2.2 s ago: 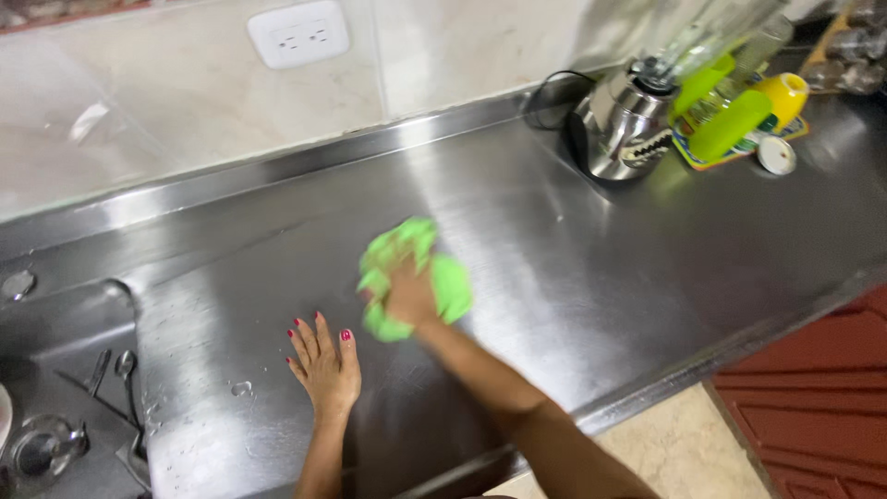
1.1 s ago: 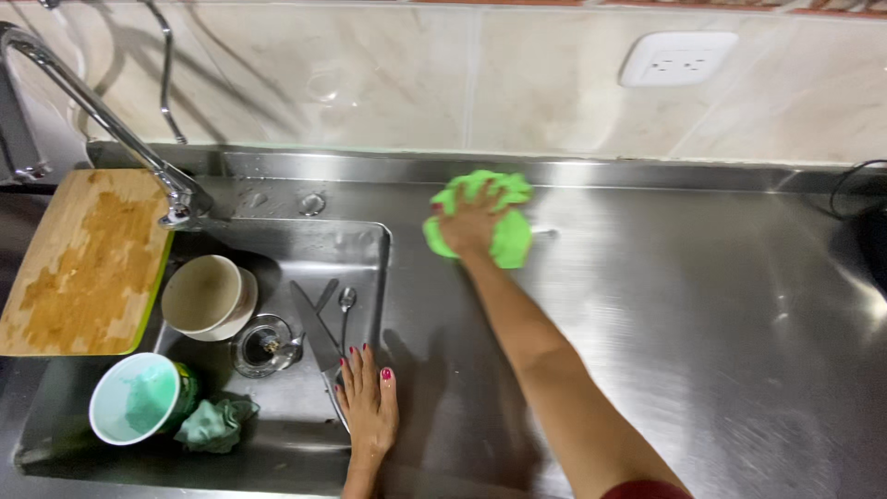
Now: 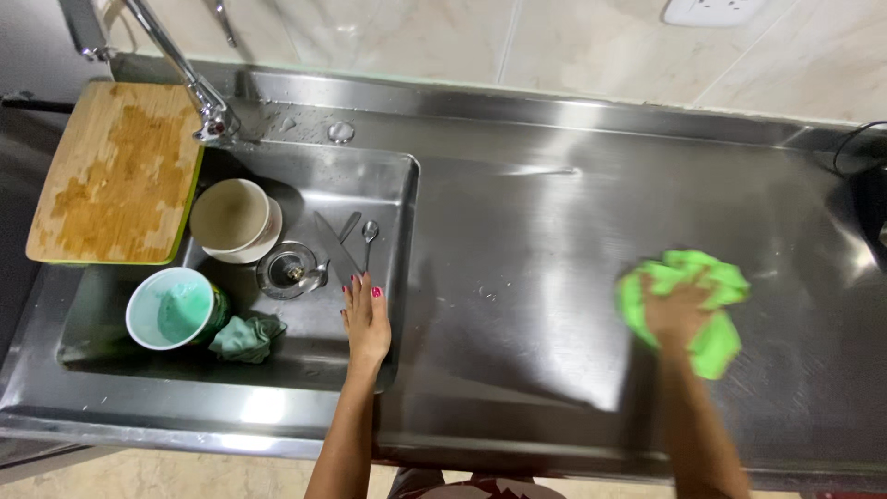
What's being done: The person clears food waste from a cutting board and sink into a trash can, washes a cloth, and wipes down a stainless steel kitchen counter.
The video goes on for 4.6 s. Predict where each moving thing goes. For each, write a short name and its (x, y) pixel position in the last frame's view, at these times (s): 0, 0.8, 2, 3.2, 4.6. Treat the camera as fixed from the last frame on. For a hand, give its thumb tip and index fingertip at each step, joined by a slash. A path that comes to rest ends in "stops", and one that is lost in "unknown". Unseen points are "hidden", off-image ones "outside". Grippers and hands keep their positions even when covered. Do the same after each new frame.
bright green cleaning cloth: (683, 309) (548, 320) (400, 381) (490, 260) (279, 125)
left hand: (378, 289)/(367, 274) (388, 311)/(375, 291) (328, 322)/(332, 303) (331, 303)/(349, 289) (224, 313)/(235, 293)
right hand: (639, 271)/(680, 275) (547, 315)/(544, 284) (391, 358)/(399, 356) (457, 259)/(476, 226) (248, 126)/(257, 105)

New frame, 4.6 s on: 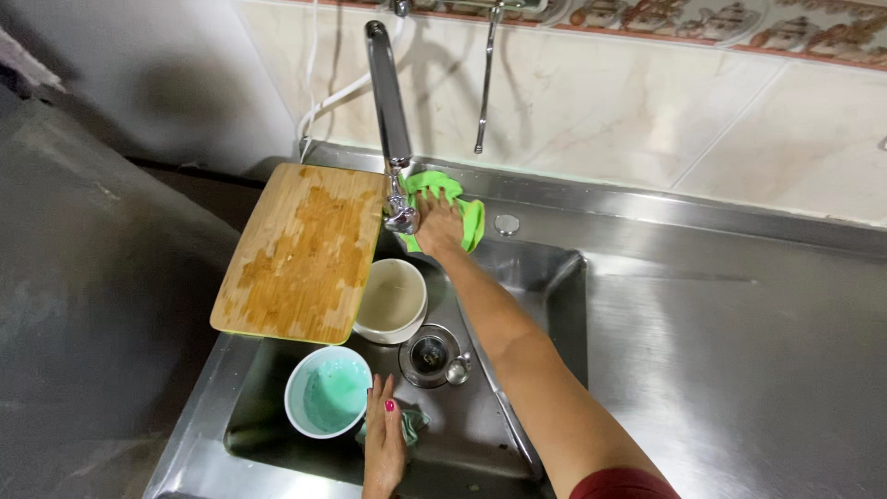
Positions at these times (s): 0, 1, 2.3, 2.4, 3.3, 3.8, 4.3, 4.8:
bright green cleaning cloth: (439, 211) (658, 324) (234, 497) (210, 491) outside (696, 493) outside (769, 484)
left hand: (392, 403)/(390, 378) (425, 434)/(431, 397) outside outside (484, 478)/(492, 434) (632, 489)/(626, 446) outside/(712, 473) outside/(729, 475)
right hand: (415, 210)/(420, 191) (600, 323)/(609, 286) outside outside/(168, 493) outside (644, 497)/(661, 448) outside (731, 470)/(753, 438)

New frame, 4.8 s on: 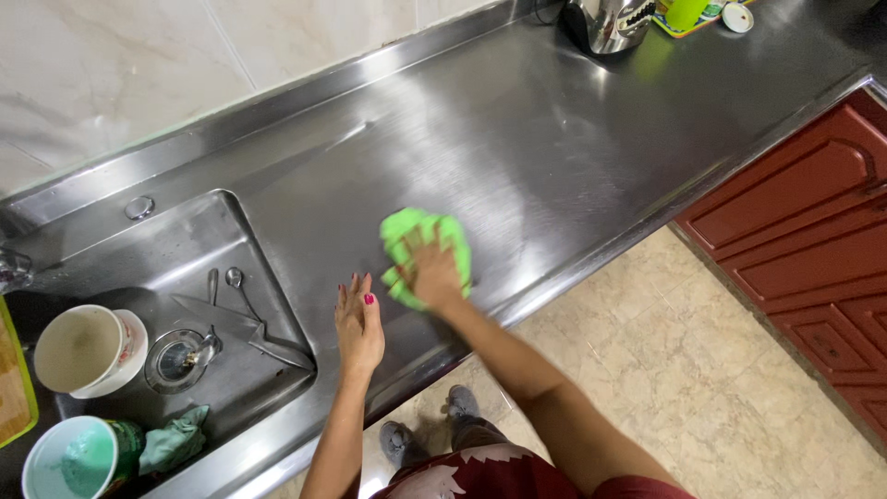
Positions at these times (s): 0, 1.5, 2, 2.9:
bright green cleaning cloth: (424, 256) (350, 314) (334, 290) (345, 334)
left hand: (368, 295)/(368, 274) (308, 311)/(316, 292) (218, 332)/(235, 294) (169, 378)/(186, 361)
right hand: (399, 266)/(402, 236) (328, 334)/(327, 304) (349, 271)/(346, 276) (313, 367)/(306, 331)

